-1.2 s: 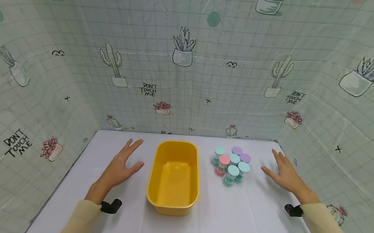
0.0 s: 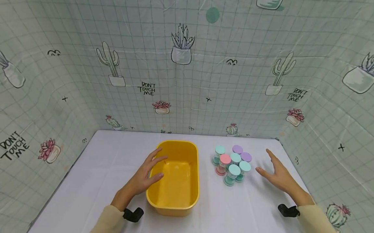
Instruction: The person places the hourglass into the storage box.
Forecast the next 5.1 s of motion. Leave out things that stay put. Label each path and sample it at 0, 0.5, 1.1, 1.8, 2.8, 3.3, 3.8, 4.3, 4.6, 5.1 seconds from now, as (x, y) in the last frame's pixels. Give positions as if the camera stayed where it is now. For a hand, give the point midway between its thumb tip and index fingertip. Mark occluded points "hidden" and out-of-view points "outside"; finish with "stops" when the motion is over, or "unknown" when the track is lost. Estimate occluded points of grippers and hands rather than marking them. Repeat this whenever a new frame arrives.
purple hourglass: (246, 159) (246, 159) (246, 159) (246, 158) (252, 138) (225, 130) (200, 132) (182, 145) (176, 152) (169, 161)
right hand: (262, 157) (254, 159) (247, 157) (245, 158) (254, 133) (228, 123) (201, 126) (183, 139) (177, 147) (170, 155)

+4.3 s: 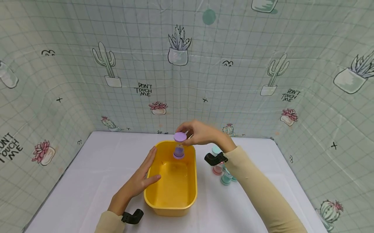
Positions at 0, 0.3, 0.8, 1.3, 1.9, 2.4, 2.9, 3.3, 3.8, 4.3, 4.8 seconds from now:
purple hourglass: (179, 145) (174, 152) (167, 161) stops
right hand: (180, 139) (174, 147) (167, 156) (167, 157) (166, 156) (176, 148) (220, 149) (243, 163) (238, 165) (239, 165) (242, 166)

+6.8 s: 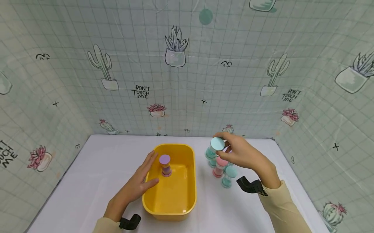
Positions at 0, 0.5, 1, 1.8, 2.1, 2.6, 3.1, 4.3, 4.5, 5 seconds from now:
mint green hourglass: (214, 148) (192, 149) (183, 155) (177, 164) stops
right hand: (216, 146) (191, 143) (183, 152) (177, 160) (177, 161) (177, 162) (177, 161) (178, 156) (180, 154) (220, 167)

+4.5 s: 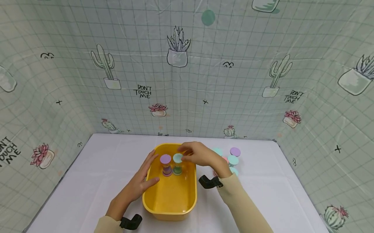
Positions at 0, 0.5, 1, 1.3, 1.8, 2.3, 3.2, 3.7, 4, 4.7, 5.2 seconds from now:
mint green hourglass: (234, 172) (234, 172) (234, 172) (234, 172) (230, 175) (229, 175) (215, 166) (188, 161) (177, 164) (169, 174) (166, 179)
right hand: (181, 154) (221, 168) (240, 175) (236, 174) (231, 172) (229, 172) (216, 161) (191, 159) (178, 161) (169, 170) (167, 173)

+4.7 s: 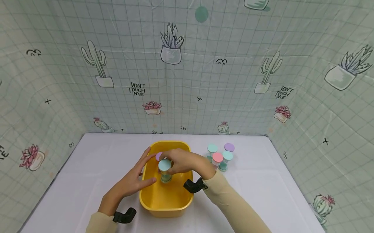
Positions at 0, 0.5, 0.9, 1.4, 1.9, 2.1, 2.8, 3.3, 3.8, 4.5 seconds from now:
right hand: (165, 167) (163, 170) (162, 172) (160, 171) (160, 171) (162, 169) (194, 155) (220, 153) (233, 148) (234, 144)

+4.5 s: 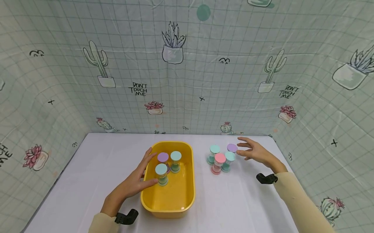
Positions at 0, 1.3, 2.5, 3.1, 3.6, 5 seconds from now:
purple hourglass: (231, 150) (232, 151) (233, 138) (211, 137) (199, 142) (175, 171)
right hand: (238, 144) (231, 150) (234, 136) (211, 134) (198, 134) (175, 167)

